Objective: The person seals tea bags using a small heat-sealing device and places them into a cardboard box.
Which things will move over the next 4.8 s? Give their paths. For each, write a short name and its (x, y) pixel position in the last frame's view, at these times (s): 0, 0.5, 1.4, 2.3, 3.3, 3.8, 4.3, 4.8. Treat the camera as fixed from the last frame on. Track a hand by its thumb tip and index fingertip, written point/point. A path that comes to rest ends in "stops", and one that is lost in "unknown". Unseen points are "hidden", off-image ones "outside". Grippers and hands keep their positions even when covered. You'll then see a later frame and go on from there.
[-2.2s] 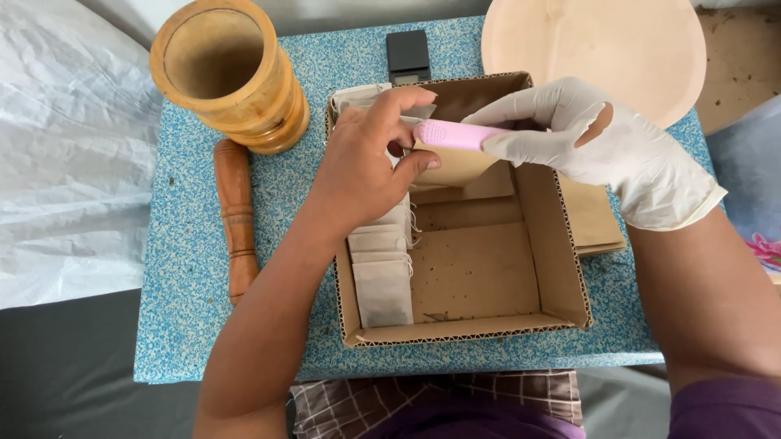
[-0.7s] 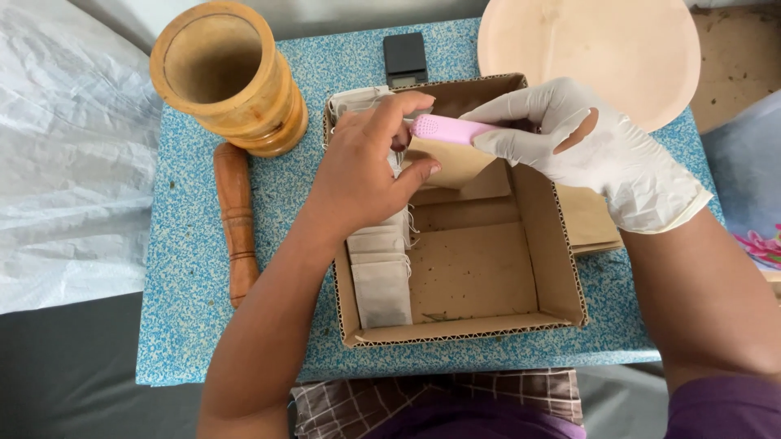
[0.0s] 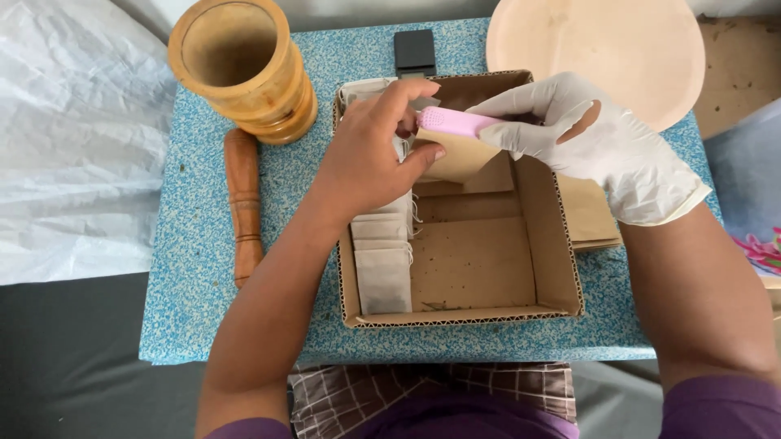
pink mini heat sealer: (476, 124) (479, 126) (477, 127) (478, 127) (529, 155) (634, 127) (655, 137) (717, 201)
brown kraft paper pouch: (456, 156) (457, 157) (457, 157) (454, 158) (484, 175) (521, 159) (553, 151) (553, 151)
left hand: (441, 153)/(434, 93) (444, 154)/(437, 96) (441, 156)/(437, 99) (438, 157)/(435, 101) (473, 159)/(477, 98) (503, 144)/(528, 85) (605, 182)/(629, 74) (697, 306)/(699, 194)
right hand: (481, 127)/(462, 122) (486, 130)/(465, 122) (484, 132)/(462, 124) (485, 130)/(462, 123) (525, 176)/(520, 128) (631, 152)/(631, 105) (629, 159)/(632, 133) (690, 207)/(703, 226)

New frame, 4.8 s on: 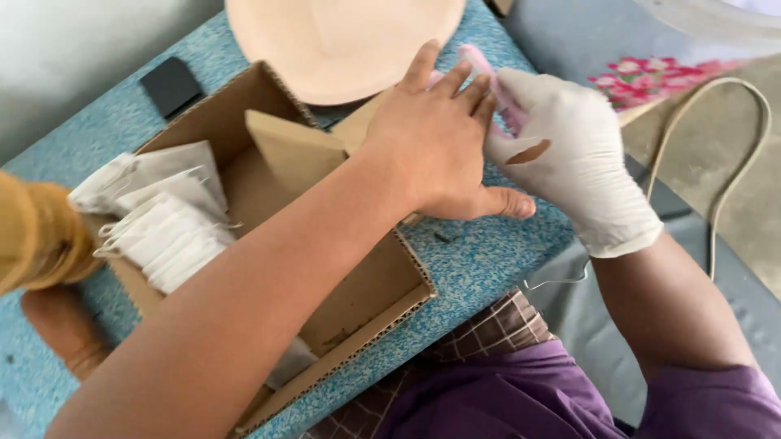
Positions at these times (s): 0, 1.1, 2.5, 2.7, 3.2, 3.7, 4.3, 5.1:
pink mini heat sealer: (500, 98) (359, 227) stops
brown kraft paper pouch: (297, 152) (259, 172) (211, 152) (205, 155) (198, 155) (207, 141) (205, 139) (206, 147)
left hand: (538, 211)/(497, 88) (211, 210)/(132, 144) (170, 150)/(194, 156) (191, 150)/(193, 142) (191, 155)/(165, 124) (179, 147)/(165, 135) (170, 149)/(168, 150) (173, 151)/(174, 154)
right hand: (492, 109)/(513, 122) (313, 143)/(233, 93) (219, 113)/(192, 132) (214, 126)/(203, 147) (202, 121)/(187, 148) (242, 143)/(230, 116) (235, 125)/(224, 111) (237, 124)/(232, 113)

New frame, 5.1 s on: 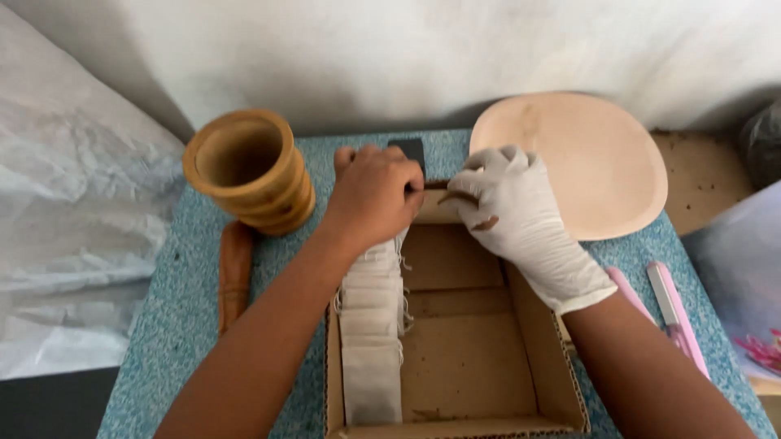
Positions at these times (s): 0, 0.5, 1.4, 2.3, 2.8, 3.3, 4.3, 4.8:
brown kraft paper pouch: (434, 204) (445, 207) (444, 215) (446, 209) (445, 216) (440, 204) (441, 204) (451, 204)

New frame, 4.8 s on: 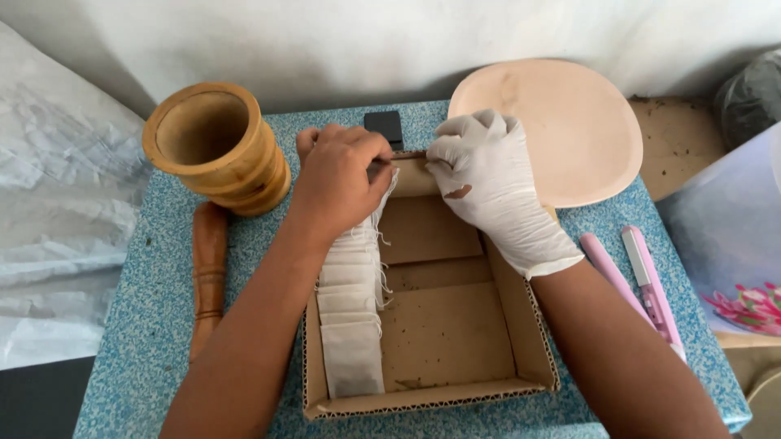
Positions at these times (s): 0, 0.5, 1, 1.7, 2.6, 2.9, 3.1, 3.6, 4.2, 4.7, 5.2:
white drawstring tea bag: hidden (378, 182) (368, 184) (368, 182) (358, 180) (357, 180) (363, 181) (375, 187) (358, 165) (353, 172) (360, 177)
left hand: (386, 166)/(385, 164) (382, 187)/(373, 143) (366, 191)/(367, 166) (370, 191)/(366, 177) (364, 188)/(354, 184) (363, 187)/(356, 184) (361, 183)/(358, 180) (358, 164)/(365, 166) (342, 145)/(355, 134) (339, 148)/(347, 134) (344, 149)/(346, 134)
right hand: (433, 162)/(434, 163) (423, 219)/(420, 214) (421, 215)/(396, 229) (409, 214)/(376, 215) (386, 199)/(367, 181) (381, 217)/(359, 199) (387, 209)/(371, 199) (410, 210)/(395, 208) (420, 212)/(398, 223) (406, 228)/(371, 232) (420, 226)/(392, 226)

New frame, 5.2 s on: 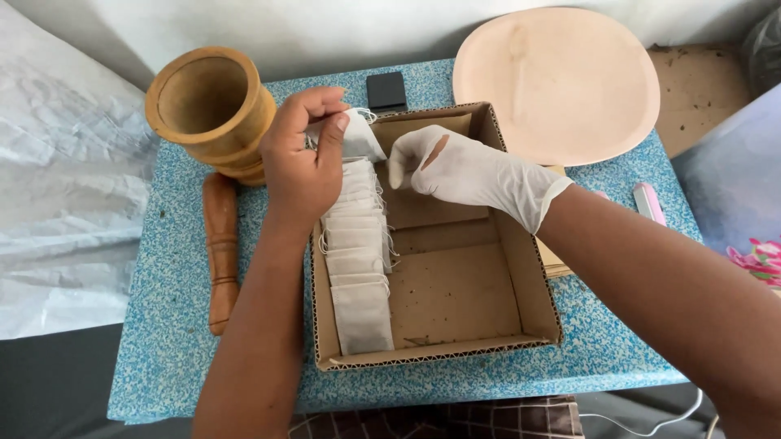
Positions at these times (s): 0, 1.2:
white drawstring tea bag: (358, 137) (424, 151)
left hand: (340, 106)/(340, 90) (424, 142)/(420, 100)
right hand: (421, 186)/(393, 188) (437, 135)/(417, 96)

